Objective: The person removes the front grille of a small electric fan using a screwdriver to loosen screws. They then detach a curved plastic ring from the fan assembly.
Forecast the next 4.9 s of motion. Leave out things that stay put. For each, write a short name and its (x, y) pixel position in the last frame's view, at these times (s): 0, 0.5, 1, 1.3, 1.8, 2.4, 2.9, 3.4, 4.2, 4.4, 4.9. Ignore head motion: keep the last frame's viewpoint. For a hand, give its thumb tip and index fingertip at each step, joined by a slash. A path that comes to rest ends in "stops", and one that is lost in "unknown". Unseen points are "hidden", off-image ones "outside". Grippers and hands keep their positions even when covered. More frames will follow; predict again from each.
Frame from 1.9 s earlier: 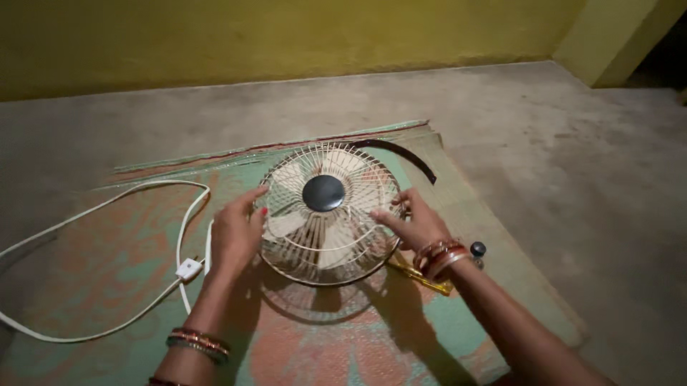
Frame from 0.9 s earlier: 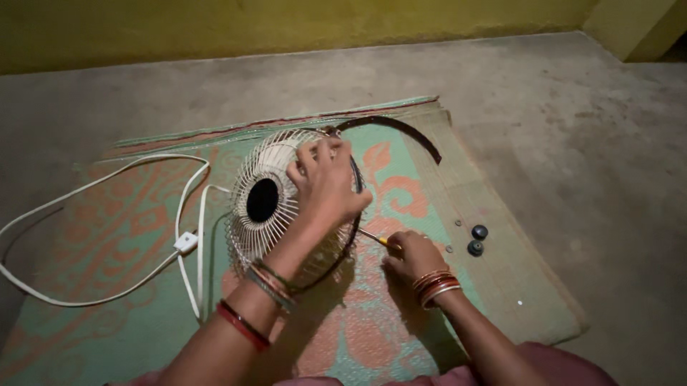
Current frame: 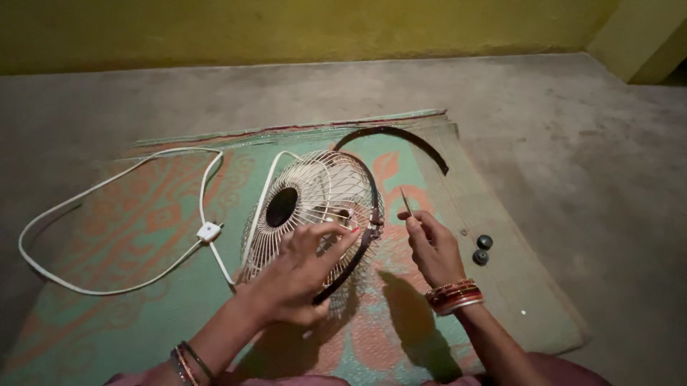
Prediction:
small white wire-cage electric fan: (313, 223) (310, 221) (316, 211) (323, 204) (323, 198) (325, 197) (321, 199) stops
yellow-handled screwdriver: (416, 227) (401, 242) (404, 262) (417, 232) (425, 207) (427, 203) (422, 194) (441, 214) (427, 222) (427, 219) (424, 230)
left hand: (324, 296)/(350, 231) (366, 261)/(360, 219) (376, 216)/(378, 176) (390, 197)/(391, 165) (399, 191)/(395, 161) (404, 192)/(397, 162) (402, 195)/(396, 165) (402, 188)/(390, 153) (396, 193)/(397, 164) (396, 193)/(394, 164) (395, 191)/(391, 162)
right hand: (410, 221)/(399, 221) (397, 233)/(387, 223) (399, 241)/(389, 227) (409, 228)/(403, 214) (419, 202)/(418, 197) (420, 201)/(418, 200) (407, 191)/(421, 184) (412, 189)/(423, 194) (407, 202)/(398, 212) (422, 196)/(406, 199) (425, 217)/(412, 205)

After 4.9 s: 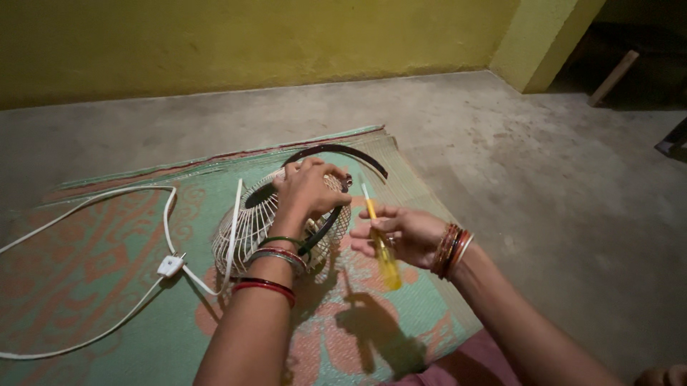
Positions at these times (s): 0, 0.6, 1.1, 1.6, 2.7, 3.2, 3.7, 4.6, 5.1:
yellow-handled screwdriver: (379, 234) (379, 220) (381, 219) (379, 215) (374, 212) (368, 208) (375, 202) (381, 181) (351, 170)
left hand: (349, 204)/(341, 179) (349, 205)/(341, 179) (350, 206)/(339, 178) (351, 206)/(339, 178) (354, 210)/(330, 177) (355, 208)/(325, 174) (351, 199)/(331, 177) (340, 186)/(322, 169) (337, 191)/(320, 170)
right hand: (378, 222)/(366, 214) (375, 208)/(368, 218) (377, 213)/(370, 220) (372, 207)/(369, 218) (370, 203)/(362, 210) (357, 200)/(361, 203) (375, 217)/(373, 204) (362, 174)/(364, 192) (340, 167)/(351, 187)

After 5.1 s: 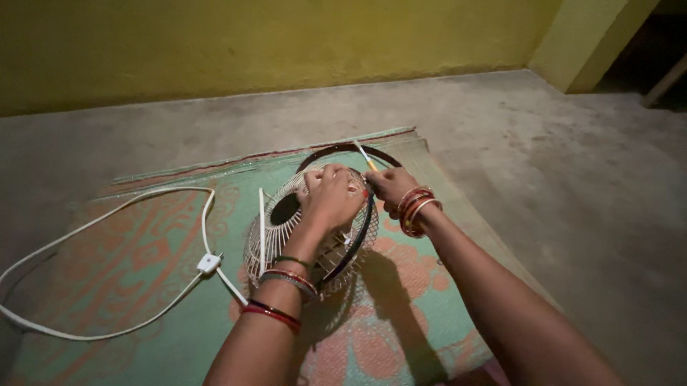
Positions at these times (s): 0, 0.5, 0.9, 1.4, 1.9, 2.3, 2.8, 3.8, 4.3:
yellow-handled screwdriver: (379, 175) (385, 179) (381, 182) (389, 187) (397, 224) (401, 224) (401, 221) (397, 214) (394, 214)
left hand: (363, 196)/(347, 174) (364, 195)/(347, 184) (363, 197)/(349, 178) (366, 198)/(350, 177) (359, 199)/(349, 177) (365, 195)/(349, 177) (376, 195)/(347, 172) (376, 211)/(347, 177) (376, 209)/(344, 176)
right hand: (368, 172)/(378, 192) (368, 175)/(379, 194) (371, 173)/(376, 189) (373, 174)/(374, 196) (402, 216)/(383, 224) (409, 216)/(388, 221) (408, 211)/(390, 220) (404, 210)/(393, 217) (401, 207)/(383, 208)

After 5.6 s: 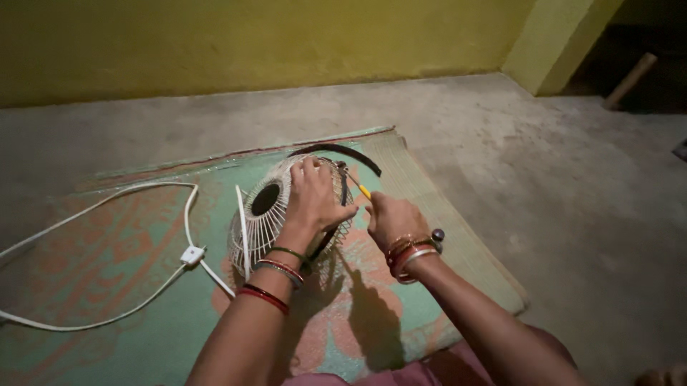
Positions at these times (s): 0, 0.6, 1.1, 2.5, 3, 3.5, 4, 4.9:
left hand: (358, 205)/(323, 172) (347, 172)/(325, 162) (345, 167)/(340, 166) (335, 167)/(331, 153) (336, 167)/(331, 154) (337, 168)/(331, 156) (334, 169)/(329, 155) (334, 166)/(326, 154)
right hand: (371, 208)/(378, 208) (368, 207)/(368, 206) (380, 198)/(361, 199) (376, 199)/(366, 209) (379, 216)/(375, 192) (383, 214)/(380, 199) (377, 189)/(358, 196) (381, 205)/(378, 193)

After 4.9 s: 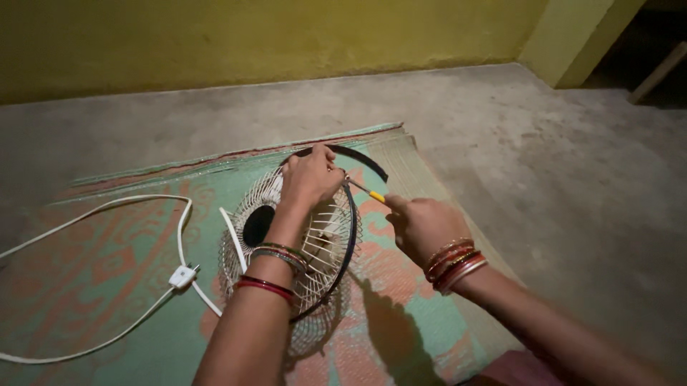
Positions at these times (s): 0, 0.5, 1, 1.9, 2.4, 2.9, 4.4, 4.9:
left hand: (339, 170)/(329, 155) (340, 172)/(333, 168) stops
right hand: (395, 217)/(391, 202) (394, 220)/(394, 206) (382, 210)/(384, 200) (389, 217)/(388, 206) (384, 216)/(382, 206) (397, 226)/(395, 211) (379, 215)/(383, 207) (390, 219)/(388, 209)

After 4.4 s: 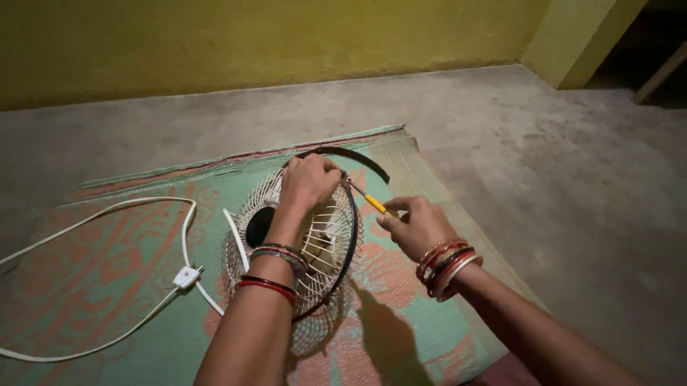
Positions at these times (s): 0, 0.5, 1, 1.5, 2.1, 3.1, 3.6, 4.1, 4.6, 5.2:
right hand: (382, 218)/(386, 210) (393, 221)/(391, 212) (386, 219)/(390, 217) (390, 223)/(388, 214) (379, 209)/(385, 199) (384, 223)/(385, 217) (385, 209)/(379, 222) (381, 212)/(385, 212) (377, 210)/(381, 207) (383, 207)/(382, 213)

